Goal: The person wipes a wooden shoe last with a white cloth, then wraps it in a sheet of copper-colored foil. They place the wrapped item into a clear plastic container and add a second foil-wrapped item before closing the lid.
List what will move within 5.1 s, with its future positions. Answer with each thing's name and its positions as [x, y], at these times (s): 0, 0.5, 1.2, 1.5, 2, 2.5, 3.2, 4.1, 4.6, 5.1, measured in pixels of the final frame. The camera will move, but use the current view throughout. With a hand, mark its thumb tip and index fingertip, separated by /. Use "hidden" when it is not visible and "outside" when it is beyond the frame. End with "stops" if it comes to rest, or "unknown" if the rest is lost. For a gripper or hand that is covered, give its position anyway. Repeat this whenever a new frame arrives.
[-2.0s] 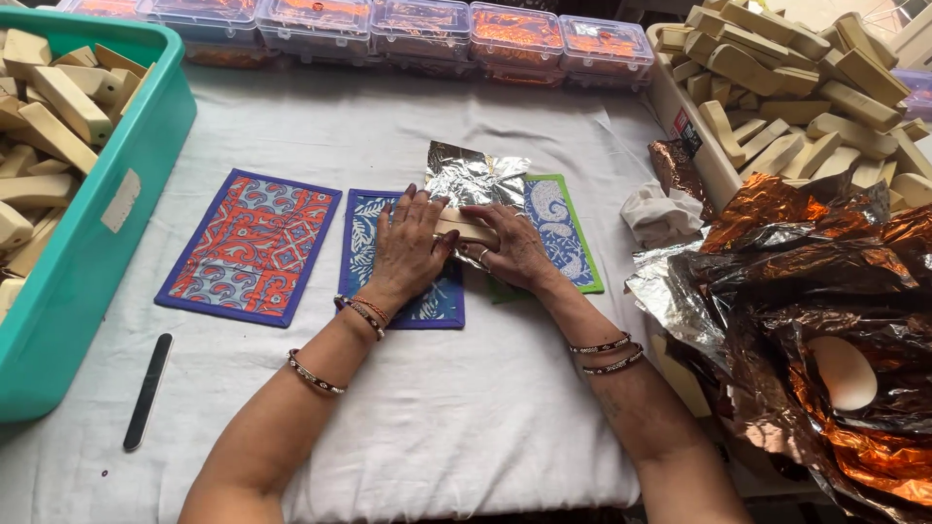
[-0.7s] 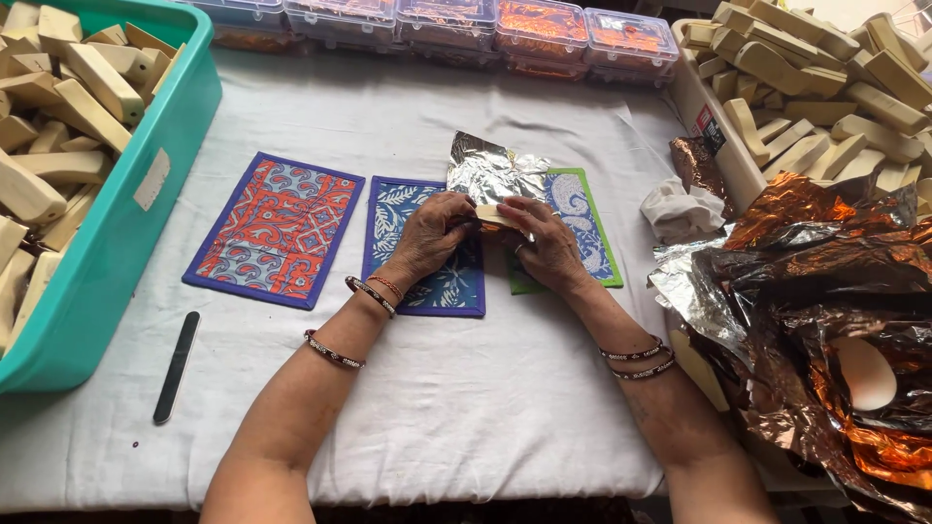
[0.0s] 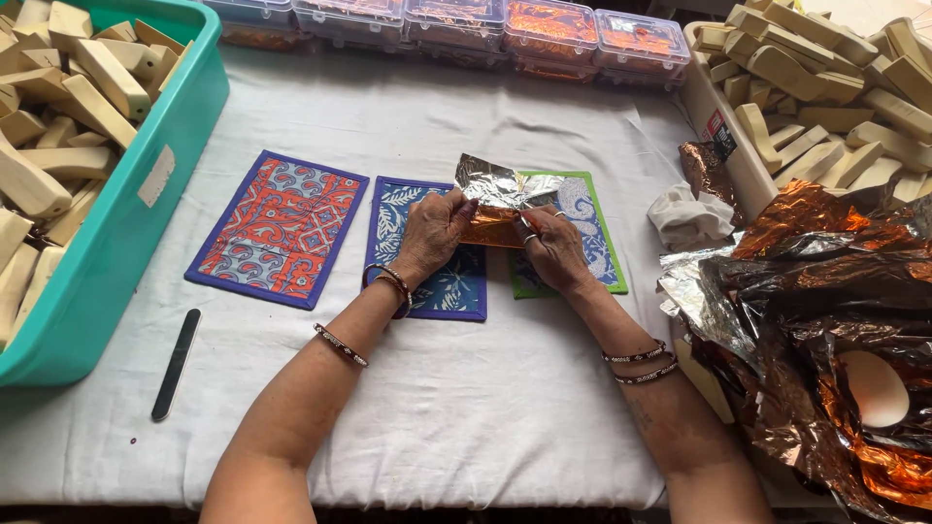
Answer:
copper and silver foil sheet: [499, 199] [502, 195] [509, 209] [504, 200] [498, 211] [499, 209] [501, 214] [496, 219] [507, 218] [497, 226]
left hand: [476, 204]/[465, 216] [492, 250]/[501, 219] [477, 248]/[505, 217] [480, 244]/[499, 209] [489, 228]/[483, 209] [486, 220]/[477, 217] [478, 249]/[485, 219] [480, 223]/[475, 214] [484, 232]/[487, 202] [475, 219]/[467, 204]
right hand: [517, 222]/[514, 218] [518, 217]/[515, 217] [567, 216]/[569, 199] [510, 242]/[515, 213] [513, 227]/[508, 213] [514, 219]/[514, 215] [535, 212]/[533, 212] [524, 212]/[524, 213] [543, 201]/[536, 195] [524, 215]/[519, 206]

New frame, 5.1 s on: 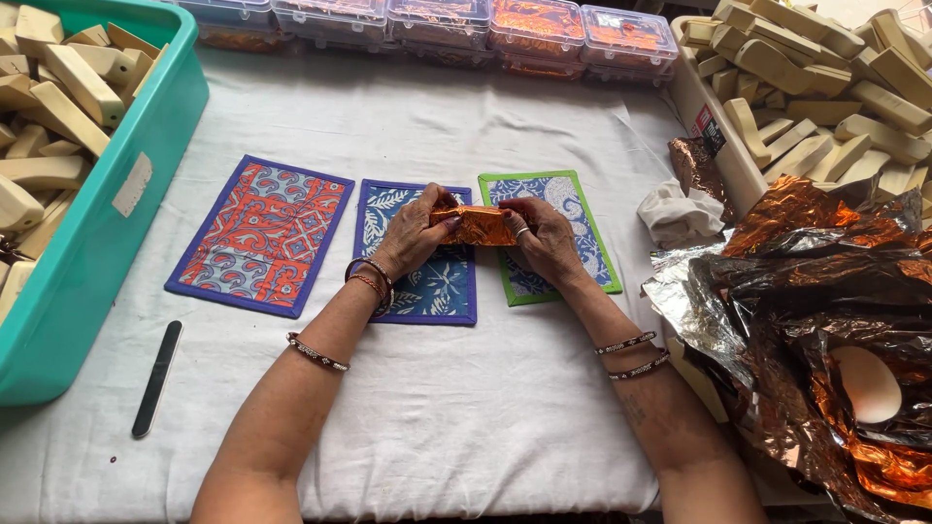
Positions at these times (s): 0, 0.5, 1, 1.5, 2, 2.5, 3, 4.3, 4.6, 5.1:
copper and silver foil sheet: [479, 226] [487, 218] [473, 219] [470, 222] [473, 224] [473, 215] [477, 224] [606, 180] [548, 171] [664, 150]
left hand: [457, 219]/[449, 205] [460, 216]/[460, 204] [460, 225]/[458, 194] [464, 241]/[463, 191] [462, 238]/[464, 200] [456, 209]/[453, 196] [462, 242]/[461, 204] [466, 244]/[461, 232] stops
right hand: [506, 214]/[501, 205] [519, 204]/[511, 199] [500, 228]/[498, 204] [508, 212]/[503, 211] [510, 209]/[500, 199] [482, 248]/[491, 205] [489, 248]/[487, 202] [614, 202]/[632, 192] [570, 193]/[584, 172] [660, 172]/[687, 164]

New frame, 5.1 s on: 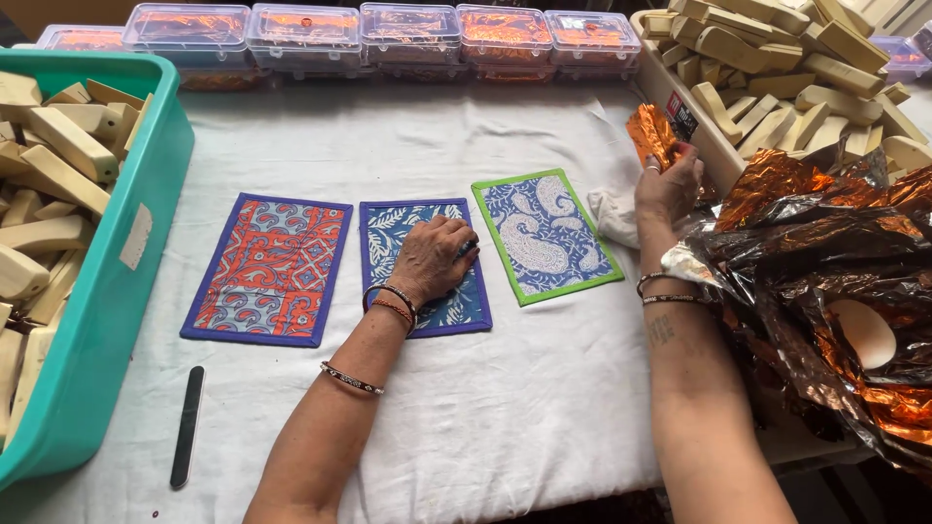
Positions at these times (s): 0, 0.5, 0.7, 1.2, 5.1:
copper and silver foil sheet: [654, 138] [657, 155] [661, 172] stops
right hand: [650, 159]/[675, 149] [648, 173]/[678, 163] [589, 177]/[606, 166] [528, 234]/[537, 208] [537, 230]/[542, 212]

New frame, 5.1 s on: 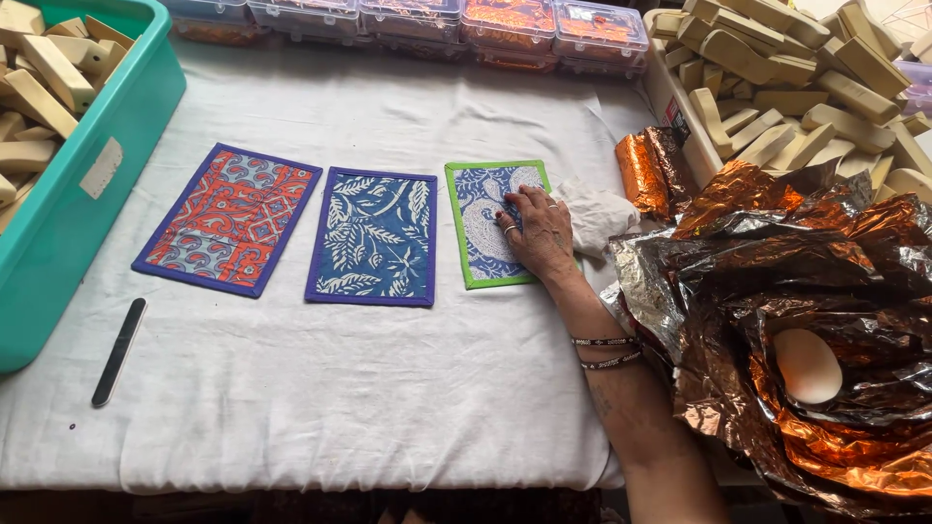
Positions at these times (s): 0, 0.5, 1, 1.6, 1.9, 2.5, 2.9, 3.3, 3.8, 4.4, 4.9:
white cloth: [599, 217] [599, 217] [599, 217] [599, 217] [625, 226] [436, 204] [497, 203] [452, 213] [512, 175] [495, 173] [409, 180]
clear plastic container with hinged lid: hidden hidden hidden [437, 207] [440, 209] [509, 220] [478, 235] [503, 225] [493, 229] [476, 228] [484, 216]
right hand: [500, 214]/[509, 197] [500, 212]/[510, 195] [500, 214]/[510, 198] [503, 212]/[513, 197] [556, 205]/[575, 187] [460, 210]/[457, 185] [509, 199]/[507, 181] [429, 244]/[433, 199] [534, 188]/[536, 171] [515, 197]/[512, 181] [455, 220]/[450, 191]

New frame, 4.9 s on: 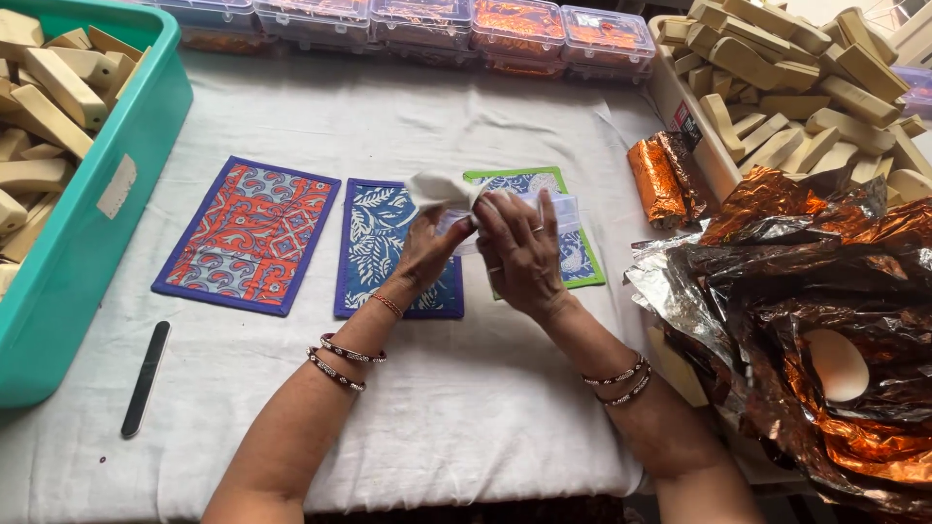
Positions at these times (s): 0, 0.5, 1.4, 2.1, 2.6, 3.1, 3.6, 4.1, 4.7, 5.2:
white cloth: [444, 194] [540, 175] [542, 162] [533, 161] [455, 189] [547, 155] [515, 155] [453, 199] [502, 165] [515, 147]
clear plastic container with hinged lid: [510, 224] [508, 223] [494, 216] [489, 212] [511, 224] [496, 213] [487, 212] [532, 208] [493, 217] [494, 213]
left hand: [476, 223]/[468, 205] [494, 265]/[487, 209] [462, 208]/[439, 189] [469, 216]/[446, 189] [482, 228]/[466, 203] [475, 218]/[451, 191] [467, 211]/[441, 187] [497, 251]/[482, 204] [480, 222]/[449, 180] [476, 218]/[452, 186]
right hand: [487, 231]/[483, 202] [572, 187]/[571, 173] [562, 195]/[559, 173] [548, 191]/[543, 162] [492, 216]/[483, 181] [560, 190]/[561, 166] [540, 192]/[539, 169] [482, 232]/[481, 196] [524, 204]/[528, 178] [542, 193]/[545, 165]

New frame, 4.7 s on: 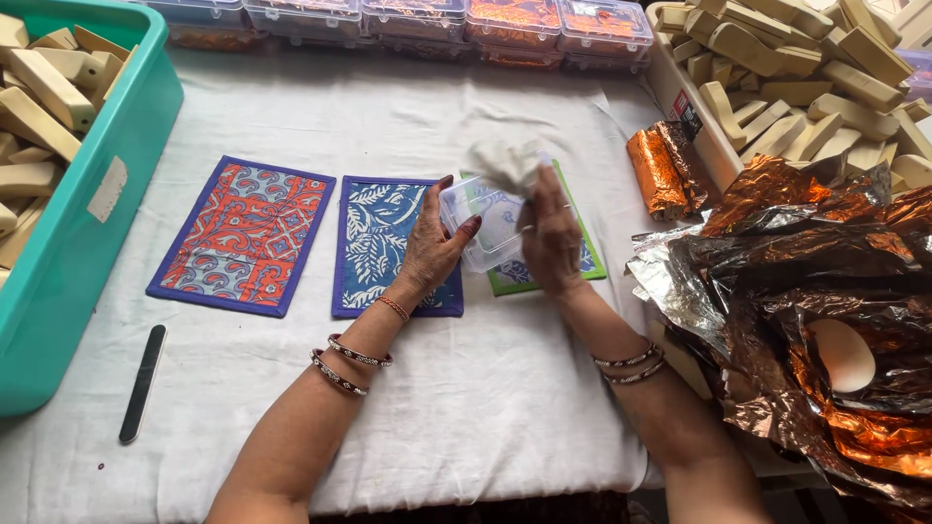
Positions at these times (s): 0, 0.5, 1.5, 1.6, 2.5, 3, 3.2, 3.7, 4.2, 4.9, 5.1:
white cloth: [505, 166] [518, 148] [570, 176] [543, 165] [598, 141] [589, 194] stops
clear plastic container with hinged lid: [495, 218] [496, 214] [494, 205] [487, 206] [448, 164] [469, 196] [467, 194] [477, 202] [521, 218] [472, 199] [470, 199]
left hand: [482, 224]/[451, 180] [479, 219]/[454, 186] [468, 211]/[442, 182] [459, 205]/[432, 175] [408, 189]/[380, 167] [425, 193]/[403, 164] [423, 194]/[390, 157] [461, 217]/[401, 158] [486, 252]/[468, 205] [465, 211]/[436, 174] [497, 230]/[492, 209]
right hand: [528, 205]/[531, 179] [546, 194]/[548, 165] [575, 187]/[576, 178] [545, 203]/[544, 192] [582, 199]/[591, 170] [526, 225]/[522, 179] [516, 221]/[529, 179] [527, 213]/[527, 187] [591, 179]/[571, 180] [548, 223]/[524, 169] [580, 205]/[515, 166]

